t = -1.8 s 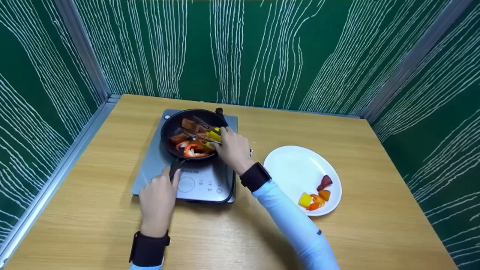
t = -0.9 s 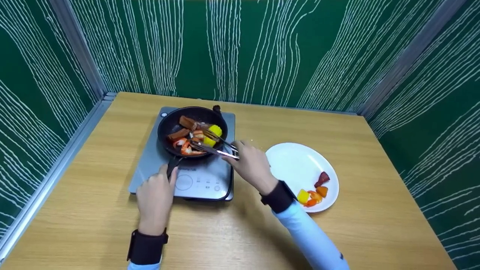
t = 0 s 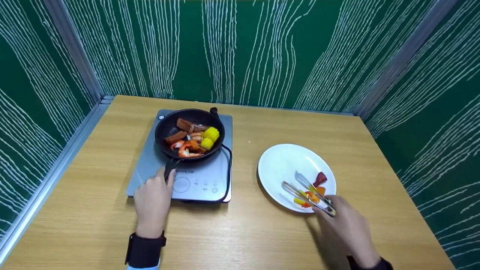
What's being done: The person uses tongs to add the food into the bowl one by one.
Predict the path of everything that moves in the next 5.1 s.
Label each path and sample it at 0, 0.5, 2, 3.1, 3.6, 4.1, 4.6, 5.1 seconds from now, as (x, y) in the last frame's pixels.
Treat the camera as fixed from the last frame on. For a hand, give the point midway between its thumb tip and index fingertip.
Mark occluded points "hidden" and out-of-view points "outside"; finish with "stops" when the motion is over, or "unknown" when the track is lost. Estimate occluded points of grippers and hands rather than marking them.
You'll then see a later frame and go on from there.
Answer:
metal tongs: (309, 195) (315, 203) (288, 177) (186, 141) (186, 145) (187, 148) (191, 150) (227, 161)
yellow corn piece: (300, 200) (300, 200) (275, 165) (176, 138) (173, 146) stops
right hand: (328, 202) (333, 212) (306, 185) (207, 146) (207, 148) (209, 152) (214, 154) (249, 167)

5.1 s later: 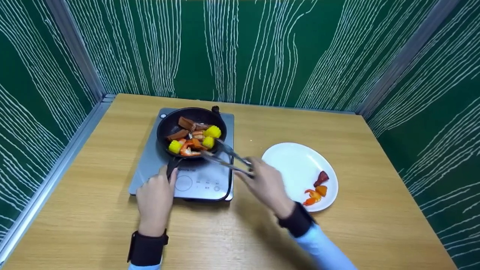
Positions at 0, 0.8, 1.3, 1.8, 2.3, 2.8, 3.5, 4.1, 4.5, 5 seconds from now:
metal tongs: (229, 160) (334, 187) (331, 186) (325, 184) (323, 183) (299, 164) (227, 132) (202, 131) (202, 133) (203, 135)
dark red meat slice: (321, 178) (321, 178) (321, 178) (316, 179) (313, 178) (285, 160) (213, 130) (191, 132) stops
right hand: (251, 165) (355, 196) (351, 196) (343, 195) (341, 194) (316, 175) (247, 141) (221, 137) (222, 139) (223, 141)

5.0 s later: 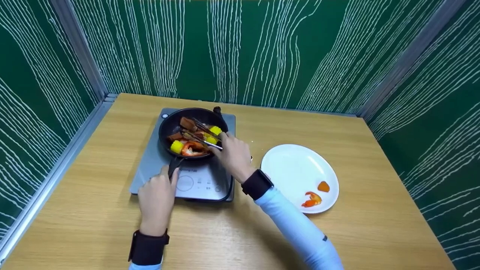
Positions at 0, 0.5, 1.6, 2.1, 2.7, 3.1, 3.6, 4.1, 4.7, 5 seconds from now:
metal tongs: (205, 135) (212, 142) (326, 198) (332, 201) (332, 200) (330, 196) (307, 169) (247, 138) (219, 142) (220, 144)
curved red-orange pepper slice: (312, 200) (312, 200) (312, 200) (312, 200) (310, 199) (309, 193) (286, 167) (227, 140) (202, 149) (202, 150)
right hand: (225, 142) (232, 149) (344, 208) (350, 214) (350, 214) (348, 209) (325, 181) (267, 147) (240, 152) (241, 153)

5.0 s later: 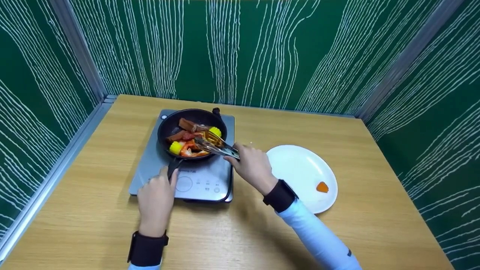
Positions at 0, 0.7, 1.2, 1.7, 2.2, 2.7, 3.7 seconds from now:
metal tongs: (218, 146) (243, 159) (325, 188) (332, 197) (331, 196) (308, 178) (210, 145)
orange carrot chunk: (323, 187) (323, 187) (323, 187) (323, 187) (324, 187) (299, 169) (198, 140)
right hand: (239, 154) (264, 166) (345, 200) (352, 212) (349, 211) (325, 192) (231, 157)

